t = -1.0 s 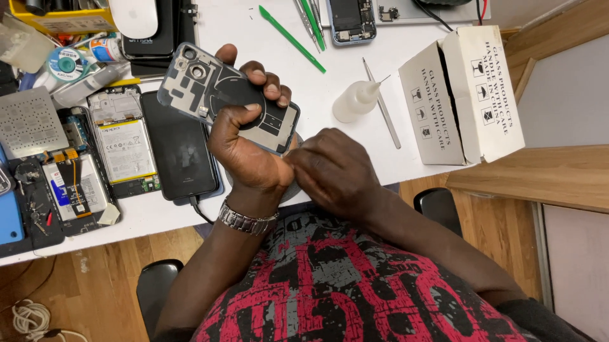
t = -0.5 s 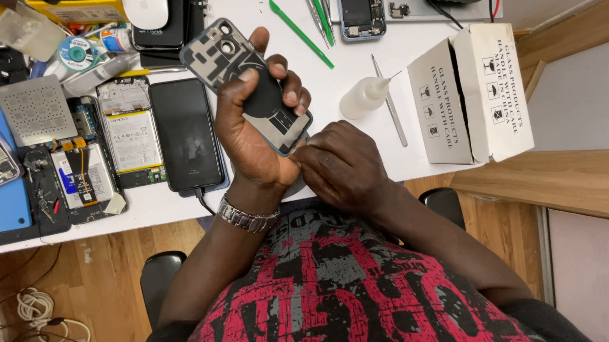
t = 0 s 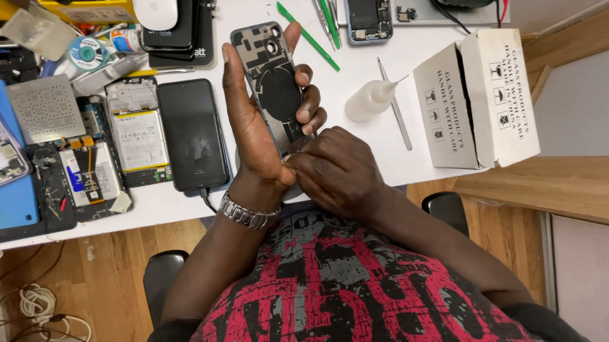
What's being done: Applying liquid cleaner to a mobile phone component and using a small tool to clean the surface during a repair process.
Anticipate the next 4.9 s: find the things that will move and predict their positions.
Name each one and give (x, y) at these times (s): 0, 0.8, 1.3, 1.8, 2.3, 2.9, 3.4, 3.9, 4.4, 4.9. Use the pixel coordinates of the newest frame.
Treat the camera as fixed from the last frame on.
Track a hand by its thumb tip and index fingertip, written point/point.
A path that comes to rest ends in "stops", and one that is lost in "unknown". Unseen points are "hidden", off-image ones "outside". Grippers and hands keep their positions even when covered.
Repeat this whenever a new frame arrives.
phone back panel with charging coil: (274, 89) (277, 89) (275, 88) (269, 88) (269, 89) (241, 91) (241, 94) (241, 89) stops
small thin metal cleaning tool: hidden hidden hidden hidden hidden hidden hidden (320, 144) (320, 151) (309, 138)
left hand: (227, 59)/(300, 27) (233, 61)/(301, 30) (232, 63)/(302, 29) (224, 66)/(292, 25) (224, 66)/(291, 23) (190, 92)/(243, 26) (187, 97)/(242, 29) (182, 88)/(241, 22) (186, 89)/(246, 22) (184, 94)/(242, 22)
right hand: (297, 166)/(291, 162) (296, 167)/(290, 164) (296, 170)/(290, 165) (294, 169)/(290, 166) (298, 168)/(293, 165) (300, 163)/(297, 156) (303, 162)/(299, 154) (303, 146)/(304, 139) (306, 145)/(306, 140) (316, 144)/(313, 136)

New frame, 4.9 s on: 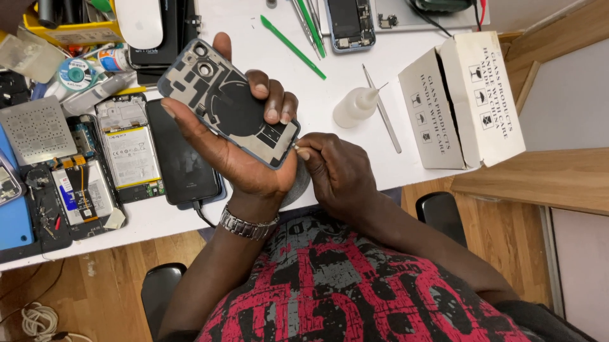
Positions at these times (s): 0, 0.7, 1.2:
left hand: (172, 113)/(225, 41) (173, 111)/(237, 56) (171, 112)/(237, 64)
right hand: (304, 154)/(300, 146) (295, 159)/(294, 149) (285, 170)/(284, 161)

